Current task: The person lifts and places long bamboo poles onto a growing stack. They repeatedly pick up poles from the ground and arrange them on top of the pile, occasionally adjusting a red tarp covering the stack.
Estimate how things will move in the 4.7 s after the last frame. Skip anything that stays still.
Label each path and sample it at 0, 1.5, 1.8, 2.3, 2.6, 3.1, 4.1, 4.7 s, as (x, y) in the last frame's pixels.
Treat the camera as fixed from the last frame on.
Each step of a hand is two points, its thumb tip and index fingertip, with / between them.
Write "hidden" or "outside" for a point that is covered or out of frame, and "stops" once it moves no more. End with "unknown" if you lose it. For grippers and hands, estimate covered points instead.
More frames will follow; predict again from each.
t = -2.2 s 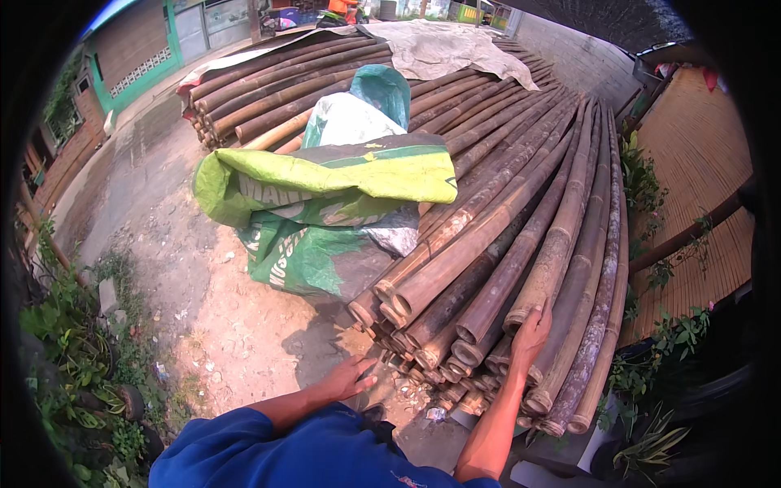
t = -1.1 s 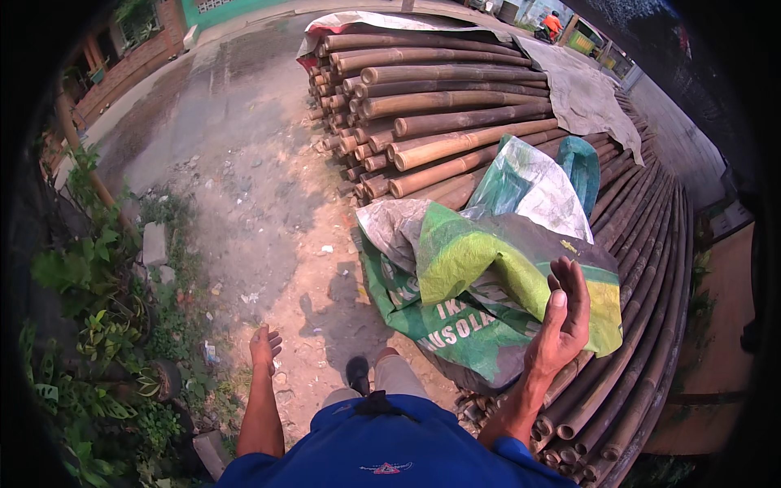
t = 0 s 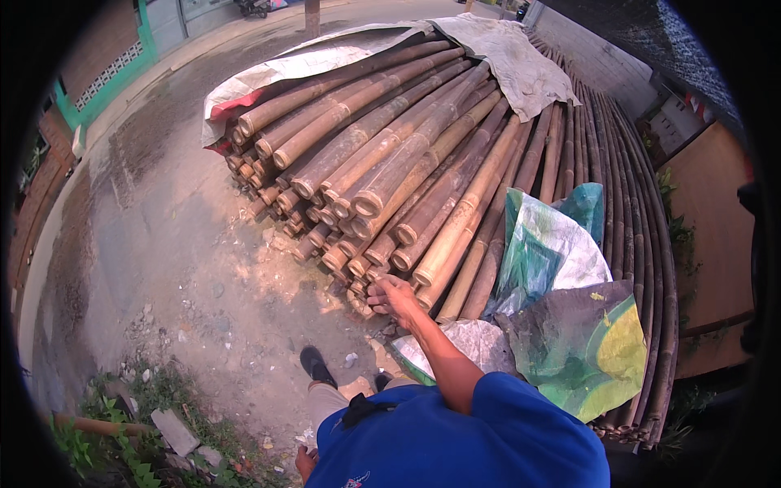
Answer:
grey weathered bamboo pole: (421, 140) (420, 142) (427, 141) (424, 131) (425, 137) (424, 130) (424, 125) (423, 134)
reddish-brown bamboo pole: (342, 107) (342, 107) (342, 107) (365, 98) (393, 110) (372, 105) stops
white tarp with red underside: (293, 67) (293, 67) (293, 67) (293, 67) (293, 67) (293, 67) (293, 67) (304, 36)
left hand: (306, 441)/(303, 440) (322, 196)/(308, 194) (315, 202)/(307, 189) (304, 161)/(293, 154) (326, 185)/(312, 178) (278, 162)/(270, 142) (255, 130)/(242, 126) (255, 36)/(235, 34)
right hand: (378, 278)/(374, 280) (390, 219)/(381, 224) (402, 225)/(388, 235) (392, 217)/(378, 230) (397, 221)/(381, 229) (388, 215)/(375, 229) (383, 216)/(370, 228) (391, 220)/(377, 233)

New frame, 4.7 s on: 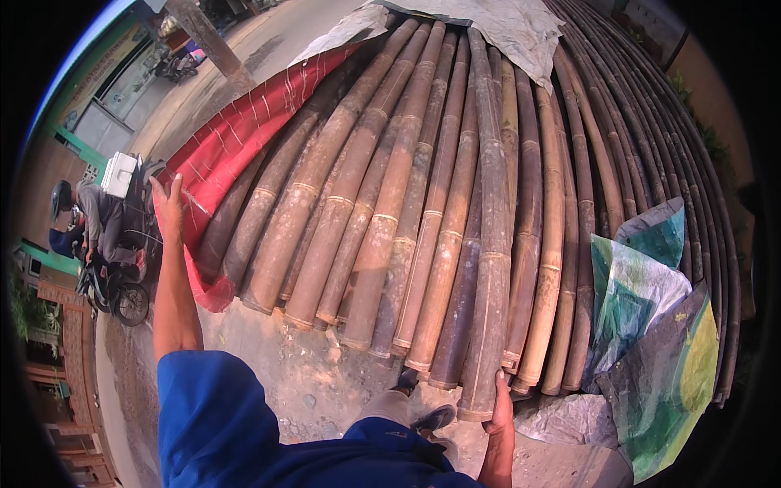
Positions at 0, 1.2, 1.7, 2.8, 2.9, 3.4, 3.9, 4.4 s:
grey weathered bamboo pole: (493, 220) (497, 188) (503, 188) (498, 193) (497, 198) (481, 205) (459, 197) (459, 206)
thick tan mottled bamboo pole: (269, 183) (269, 183) (269, 183) (269, 183) (321, 203) (316, 175) (317, 157) (321, 153)
white tarp with red underside: (244, 128) (206, 129) (199, 159) (256, 161) stops
left hand: (178, 177)/(154, 180) (140, 184)/(130, 195) (154, 192)/(144, 192) (278, 279)/(260, 259) (282, 282)/(264, 260) (271, 279)/(244, 265) (263, 270)/(243, 264) (275, 282)/(259, 263)
right hand: (501, 373)/(483, 370) (510, 367)/(492, 363) (516, 364)/(499, 360) (508, 367)/(493, 364) (507, 368)/(492, 367) (474, 366)/(458, 363) (438, 358)/(428, 357) (440, 360)/(427, 361)

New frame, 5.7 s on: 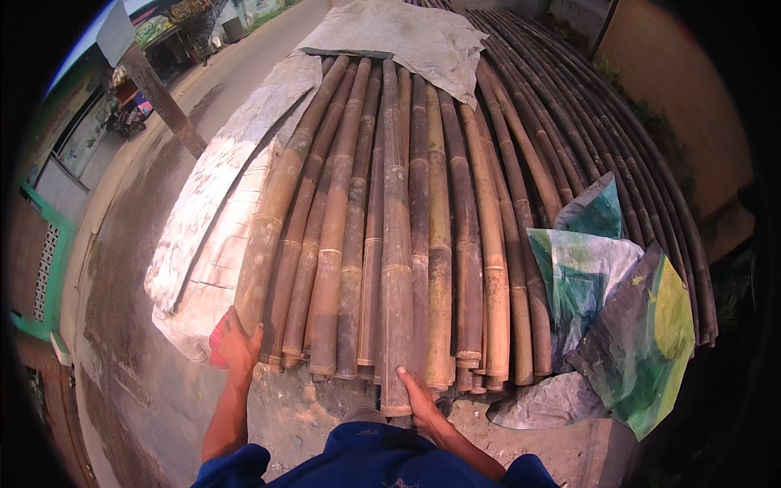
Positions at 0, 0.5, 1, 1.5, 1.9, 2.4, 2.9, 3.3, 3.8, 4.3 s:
grey weathered bamboo pole: (395, 226) (398, 232) (396, 230) (398, 235) (391, 222) (391, 222) (391, 222) (391, 222) (391, 222) (396, 276)
thick tan mottled bamboo pole: (278, 195) (274, 207) (269, 228) (270, 225) (270, 225) (274, 214) (265, 215) (263, 221) (245, 253) (291, 175)
white tarp with red underside: (220, 207) (220, 207) (220, 207) (205, 210) (204, 224) (219, 204) stops
left hand: (261, 331)/(228, 303) (260, 336)/(234, 305) (215, 339)/(238, 340) (159, 326)/(167, 316) (192, 321)/(190, 325) (242, 340)/(207, 337) (206, 339)/(213, 329) (214, 333)/(209, 334) (195, 339)/(201, 340) (277, 348)/(248, 342)
right hand: (400, 369)/(392, 371) (402, 370)/(395, 374) (410, 367)/(400, 373) (405, 365)/(415, 359) (357, 347)/(375, 314) (253, 296)/(261, 294) (221, 296)/(257, 286) (240, 310)/(256, 300) (343, 371)/(345, 346) (416, 390)/(411, 382)

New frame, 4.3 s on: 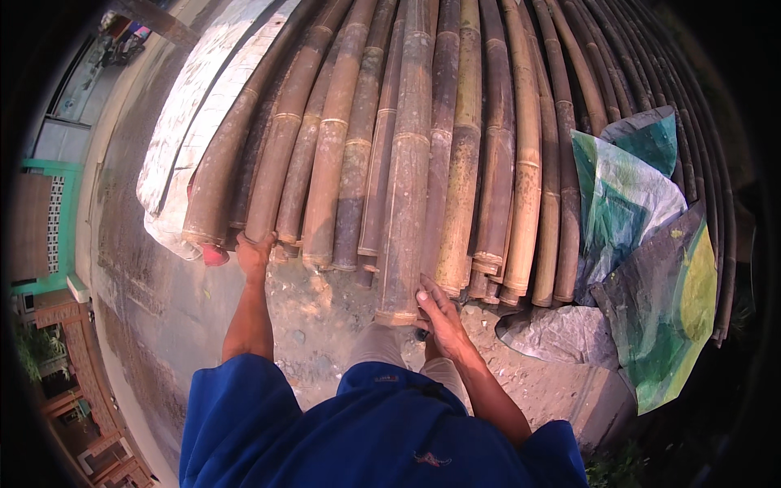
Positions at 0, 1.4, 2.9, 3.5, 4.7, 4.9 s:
grey weathered bamboo pole: (411, 152) (433, 84) stops
dark purplish-brown bamboo pole: (499, 134) (506, 127) (527, 135) (526, 137) (531, 116) (529, 112)
left hand: (273, 236)/(242, 233) (406, 267)/(390, 216) (487, 253)/(489, 212) (481, 254)/(482, 213) (486, 256)/(481, 213) (489, 254)/(479, 210)
right hand: (422, 293)/(418, 282) (474, 230)/(483, 226) (494, 270)/(488, 266) (520, 288)/(523, 293) (531, 267)/(520, 280) (524, 270)/(519, 278)

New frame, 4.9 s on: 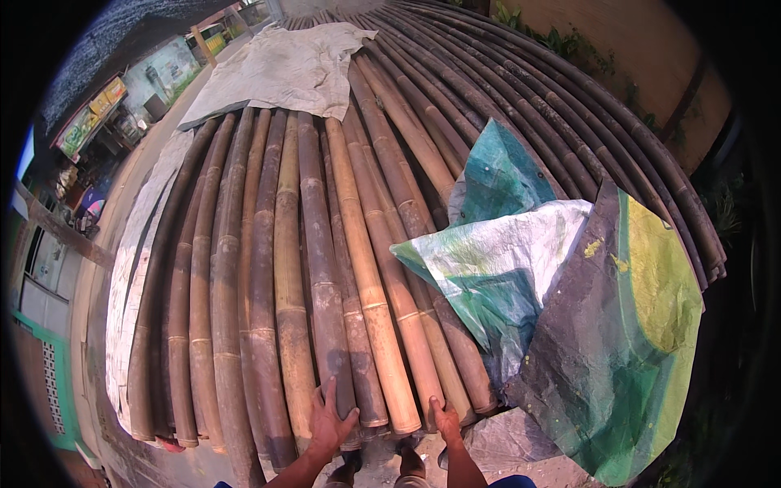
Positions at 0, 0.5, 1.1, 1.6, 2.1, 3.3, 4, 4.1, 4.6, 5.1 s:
grey weathered bamboo pole: (226, 293) (226, 293) (226, 293) (226, 293) (226, 293) (226, 293) (226, 293) (226, 293) (249, 324) (189, 349)
dark purplish-brown bamboo pole: (321, 268) (342, 253) (353, 240) (360, 241) (347, 272) (343, 253) (342, 252) (341, 252) (337, 268) (310, 294)
yellowish bamboo pole: (288, 274) (288, 274) (288, 274) (284, 278) (231, 300) (283, 292) (299, 278) (302, 289) stops
left hand: (357, 413)/(329, 378) (378, 392)/(349, 381) (350, 446)/(354, 449) (314, 439)/(327, 435) (220, 465)/(241, 452) (322, 482)/(332, 470) (383, 458)/(368, 429) (380, 458)/(367, 428) (309, 456)/(298, 438) (177, 472)/(201, 459)
right hand: (433, 397)/(442, 401) (403, 392)/(402, 390) (428, 382)/(411, 385) (439, 377)/(423, 381) (404, 389)/(379, 399) (424, 388)/(394, 400) (421, 382)/(398, 398) (419, 381)/(399, 399) (397, 398)/(398, 401) (354, 422)/(373, 401)

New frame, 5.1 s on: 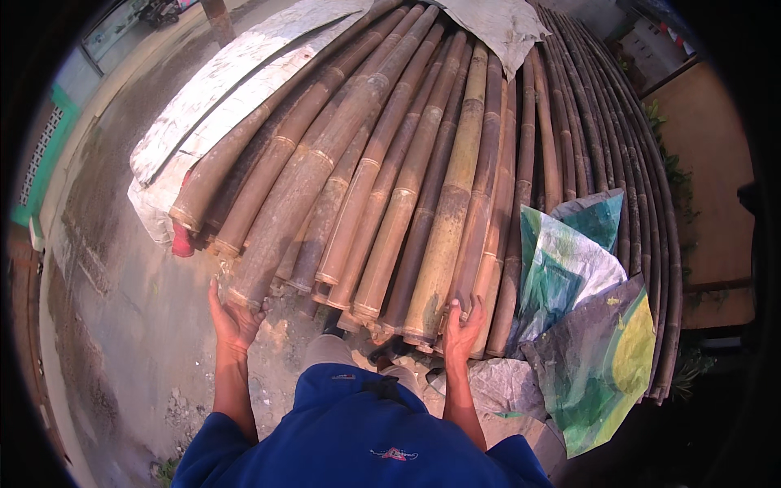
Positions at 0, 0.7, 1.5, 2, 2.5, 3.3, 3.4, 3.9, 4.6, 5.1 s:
grey weathered bamboo pole: (320, 159) (293, 163) (324, 115) stops
dark purplish-brown bamboo pole: (484, 195) (479, 205) (479, 183) (481, 184) (492, 183) (493, 208) (494, 220) (505, 325) (479, 363) (481, 330)
left hand: (215, 279)/(253, 274) (222, 272)/(215, 276) (377, 304)/(356, 288) (424, 322)/(409, 295) (405, 326)/(395, 306) (465, 340)/(442, 302) (469, 350)/(446, 317) (460, 432)/(461, 425) (456, 392)/(460, 397) (450, 388)/(455, 397)
right hand: (455, 304)/(473, 295) (479, 297)/(489, 292) (460, 279)/(442, 284) (458, 277)/(440, 283) (466, 281)/(450, 286) (427, 403)/(426, 396) (423, 415)/(431, 400) outside/(424, 485) outside (435, 487)/(426, 468)

